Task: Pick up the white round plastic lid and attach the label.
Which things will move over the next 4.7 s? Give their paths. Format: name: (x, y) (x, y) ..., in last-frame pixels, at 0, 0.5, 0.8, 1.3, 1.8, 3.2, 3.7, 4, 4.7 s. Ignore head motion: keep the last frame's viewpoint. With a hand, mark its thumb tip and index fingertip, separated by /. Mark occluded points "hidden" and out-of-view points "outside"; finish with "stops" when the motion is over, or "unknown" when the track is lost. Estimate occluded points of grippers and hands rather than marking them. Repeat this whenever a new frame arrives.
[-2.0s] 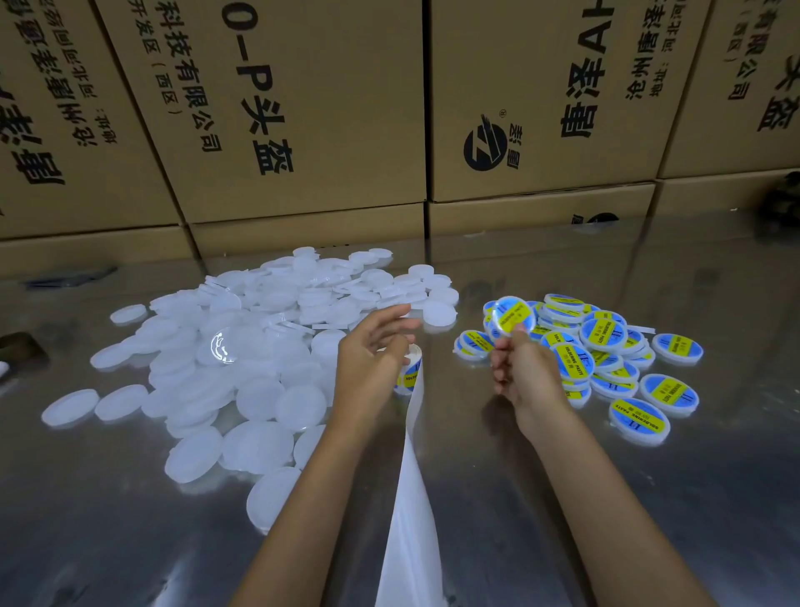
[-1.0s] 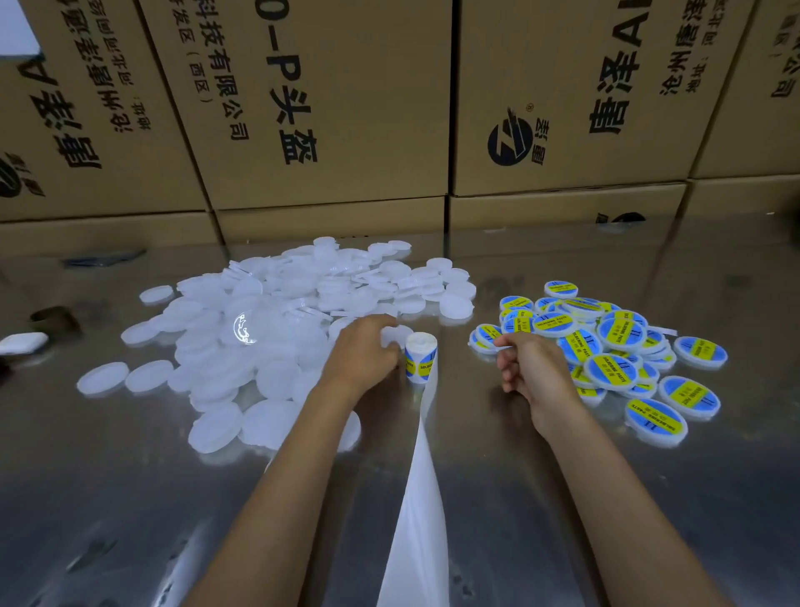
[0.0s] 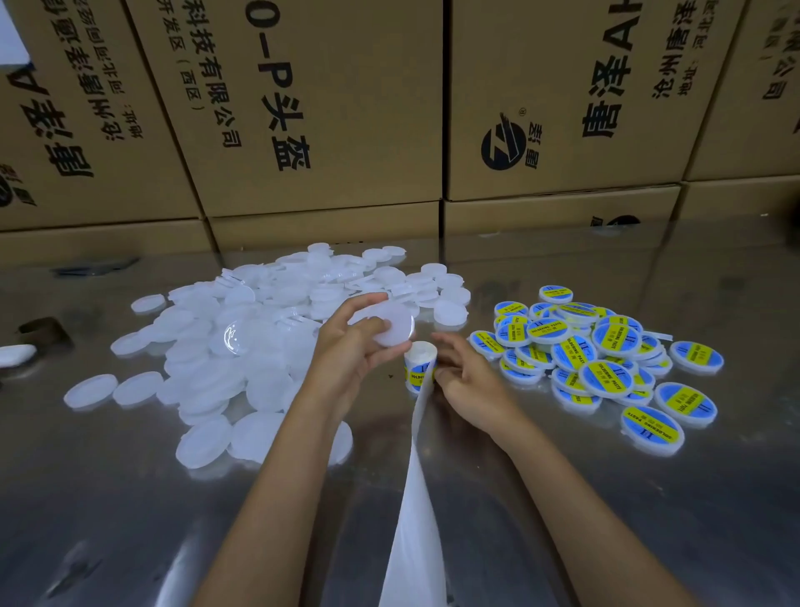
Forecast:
white round plastic lid: (382, 323) (405, 327) (412, 330) (400, 322) (436, 329) (442, 330) (430, 342) (444, 332) (434, 344)
label roll with white backing strip: (420, 367) (407, 373) stops
round blue and yellow label: hidden (411, 380) (416, 381) (459, 351) (442, 333) (442, 330) (430, 342) (444, 332) (434, 344)
left hand: (386, 328)/(389, 300) (398, 327)/(407, 298) (406, 329)/(417, 300) (394, 324)/(401, 295) (414, 327)/(437, 303) (437, 348)/(449, 303) (419, 306)/(427, 319) (432, 329)/(445, 301) (423, 319)/(434, 318)
right hand: (444, 372)/(430, 336) (421, 378)/(431, 374) (424, 391)/(433, 390) (450, 356)/(467, 353) (434, 332)/(458, 335) (454, 318)/(481, 361) (413, 352)/(467, 373) (451, 322)/(478, 364) (412, 347)/(470, 373)

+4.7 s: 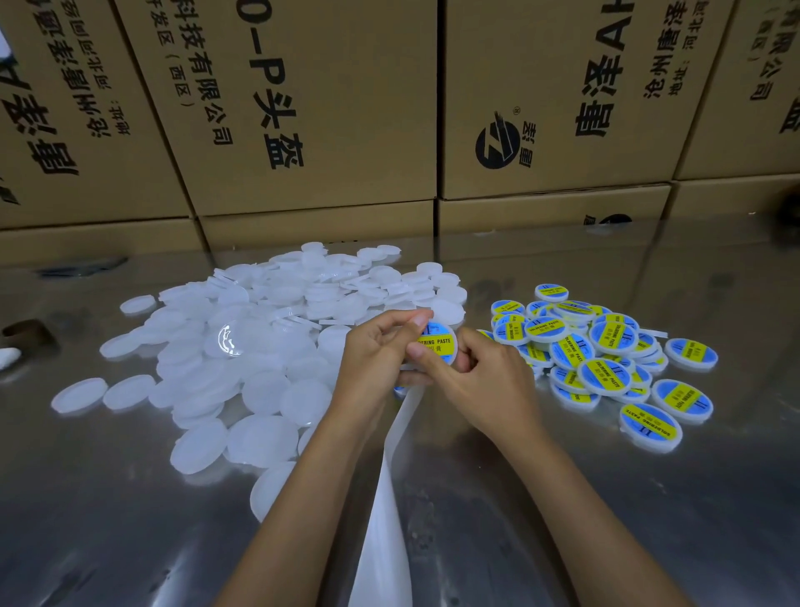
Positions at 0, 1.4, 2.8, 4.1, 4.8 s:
white round plastic lid: (434, 344) (566, 350) stops
white round plastic lid: (335, 342) (336, 344) (386, 336) (398, 337) (422, 327)
round blue and yellow label: (434, 344) (566, 350) stops
round blue and yellow label: hidden hidden hidden (436, 404) (432, 335)
left hand: (422, 319)/(433, 317) (333, 340)/(328, 322) (383, 336)/(398, 312) (405, 357)/(414, 316) (387, 286)/(439, 299)
right hand: (413, 348)/(470, 373) (534, 332)/(513, 339) (424, 377)/(416, 343) (430, 408)/(445, 395) (423, 328)/(456, 334)

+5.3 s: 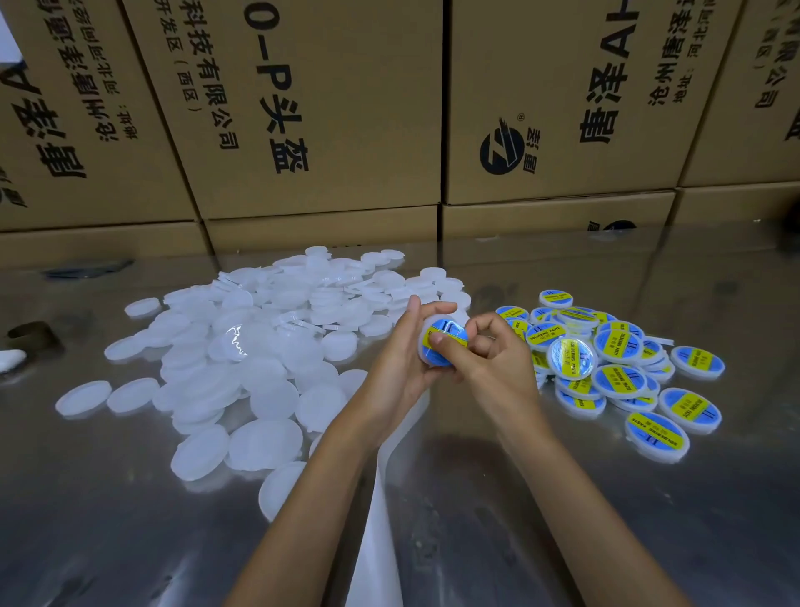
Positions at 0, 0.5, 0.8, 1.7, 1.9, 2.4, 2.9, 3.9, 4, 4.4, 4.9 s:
white round plastic lid: (441, 340) (439, 335) (441, 335) (443, 353) (454, 347) (419, 360) (444, 346) (575, 359) stops
white round plastic lid: (354, 383) (354, 383) (354, 383) hidden hidden hidden hidden (358, 389) (357, 388) (399, 334) (412, 341)
round blue and yellow label: (442, 342) (439, 335) (441, 335) (443, 353) (454, 347) (419, 360) (444, 346) (575, 359) stops
left hand: (413, 297)/(457, 312) (409, 299)/(451, 304) (437, 342)/(452, 305) (419, 313)/(438, 324) (444, 355)/(456, 321) (422, 326)/(416, 337) (439, 360)/(440, 309) (359, 373)/(362, 355) (369, 397)/(365, 367) (413, 348)/(396, 299) (404, 332)/(415, 324)
right hand: (435, 336)/(467, 342) (422, 340)/(465, 373) (460, 321)/(472, 369) (433, 335)/(447, 370) (467, 319)/(473, 380) (413, 351)/(456, 390) (457, 334)/(448, 377) (514, 345)/(504, 354) (511, 347)/(501, 355) (454, 328)/(447, 354) (423, 348)/(422, 357)

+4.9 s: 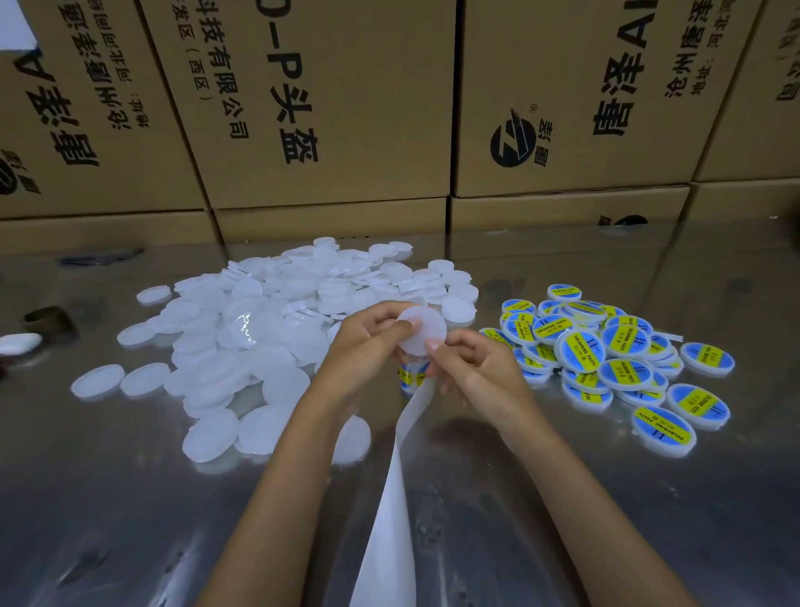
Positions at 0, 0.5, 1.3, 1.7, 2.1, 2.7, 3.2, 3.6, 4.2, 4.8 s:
white round plastic lid: (420, 330) (398, 331) (416, 320) (412, 321) (412, 320) (409, 317) (447, 321) (465, 328) (460, 327) (455, 336)
round blue and yellow label: hidden hidden hidden (418, 378) (421, 380) (453, 394) (460, 327) (466, 328) (460, 327) (455, 336)
left hand: (412, 321)/(423, 314) (389, 328)/(400, 305) (437, 357)/(430, 296) (429, 357)/(423, 294) (432, 359)/(423, 294) (431, 356)/(415, 291) (422, 317)/(446, 295) (437, 322)/(459, 301) (437, 323)/(455, 300) (456, 339)/(454, 308)
right hand: (431, 337)/(429, 347) (435, 371)/(433, 323) (408, 380)/(440, 374) (418, 384)/(428, 364) (417, 383)/(438, 376) (445, 401)/(464, 393) (450, 319)/(464, 333) (454, 319)/(482, 333) (445, 324)/(490, 342) (476, 313)/(483, 365)

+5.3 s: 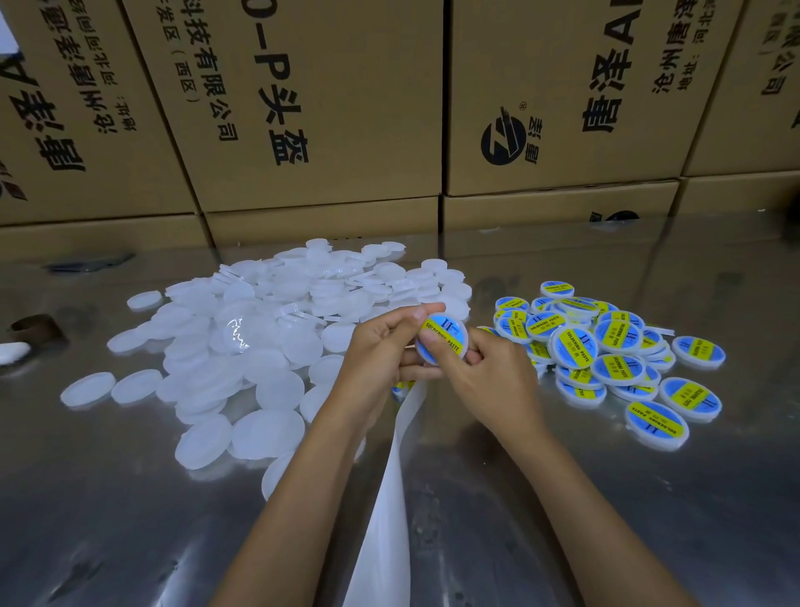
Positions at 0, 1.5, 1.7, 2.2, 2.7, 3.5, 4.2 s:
white round plastic lid: (441, 339) (585, 317) (590, 337) stops
white round plastic lid: (328, 370) (328, 370) (328, 370) (332, 368) (328, 340) (380, 331) (402, 327)
round blue and yellow label: (441, 339) (585, 317) (590, 337) stops
left hand: (424, 310)/(445, 308) (383, 309)/(394, 295) (343, 315)/(355, 297) (355, 369)/(336, 360) (341, 331)/(345, 336) (381, 317)/(391, 320) (403, 318)/(411, 321)
right hand: (426, 335)/(446, 356) (575, 327)/(546, 336) (566, 325)/(539, 336) (507, 330)/(493, 350) (456, 359)/(439, 344) (413, 379)/(411, 356) (401, 378)/(439, 376)

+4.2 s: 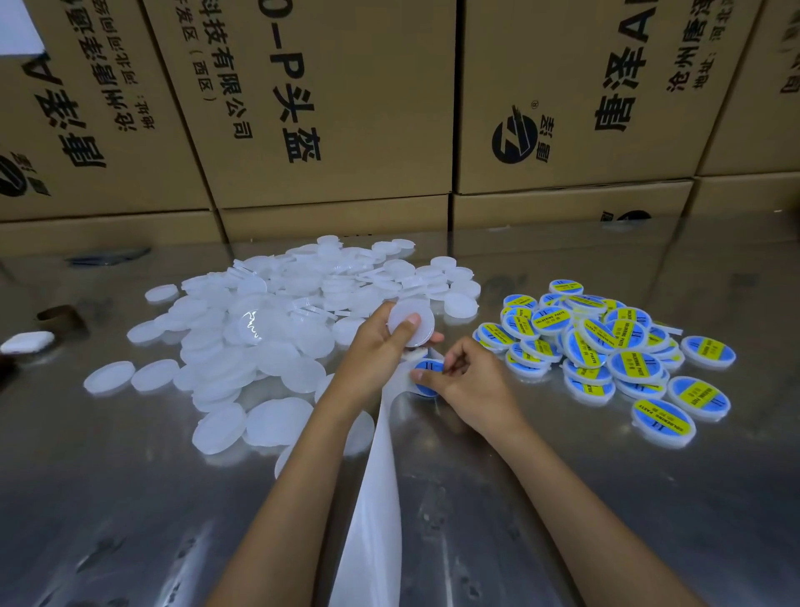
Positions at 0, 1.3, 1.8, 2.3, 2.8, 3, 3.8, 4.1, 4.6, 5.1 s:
white round plastic lid: (411, 322) (410, 320) (430, 319) (445, 322) (448, 323) (447, 324) (450, 331) (458, 334) (441, 337) (447, 335)
round blue and yellow label: (430, 377) (475, 351) (438, 321) (446, 323) (447, 324) (446, 324) (449, 332) (457, 335) (441, 338) (446, 336)
left hand: (413, 313)/(420, 316) (409, 313)/(419, 312) (413, 305)/(441, 290) (425, 300)/(457, 289) (434, 309)/(457, 289) (437, 317)/(458, 293) (430, 303)/(461, 299) (455, 342)/(464, 301) (436, 303)/(429, 318) (452, 334)/(447, 311)
right hand: (410, 372)/(447, 370) (473, 343)/(476, 352) (445, 319)/(451, 332) (447, 319)/(457, 333) (447, 323)/(453, 333) (447, 323)/(453, 334) (440, 322)/(478, 362) (480, 307)/(489, 358) (420, 343)/(443, 355) (462, 311)/(471, 360)

